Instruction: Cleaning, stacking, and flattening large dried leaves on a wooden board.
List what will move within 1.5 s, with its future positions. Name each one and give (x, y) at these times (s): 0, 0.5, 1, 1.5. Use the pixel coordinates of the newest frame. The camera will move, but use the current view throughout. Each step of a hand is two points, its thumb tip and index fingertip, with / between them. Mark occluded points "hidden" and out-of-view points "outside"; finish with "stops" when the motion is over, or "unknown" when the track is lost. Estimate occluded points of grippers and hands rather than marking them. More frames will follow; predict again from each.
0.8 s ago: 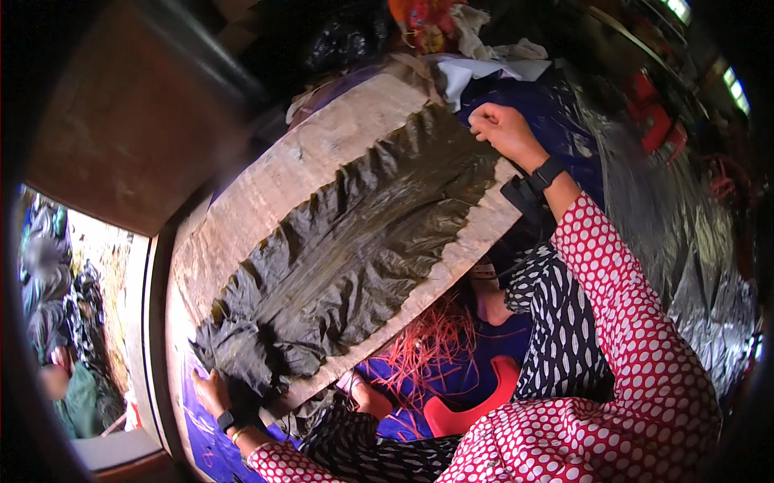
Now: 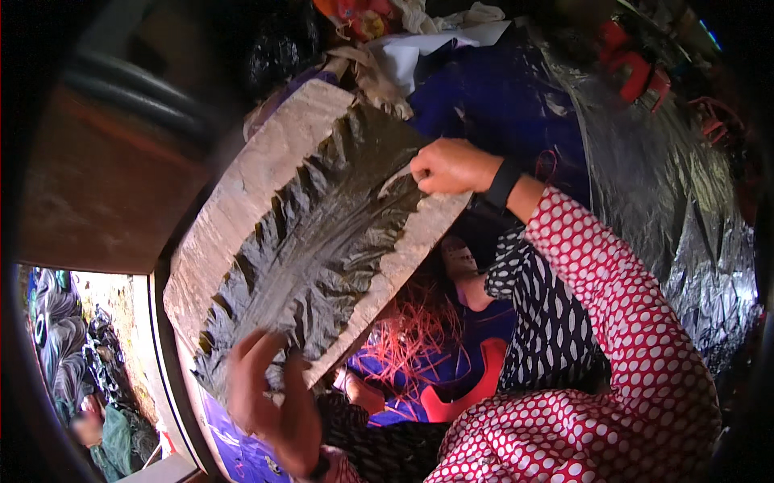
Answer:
large dark green dried leaf: (312, 248) (307, 255) (301, 264) (300, 267)
left hand: (301, 359)/(284, 341) (340, 342)/(338, 329) outside/(268, 464) (301, 315)/(288, 290)
right hand: (423, 185)/(422, 182) (414, 187)/(412, 182) (376, 160)/(380, 156) (293, 219)/(287, 211)

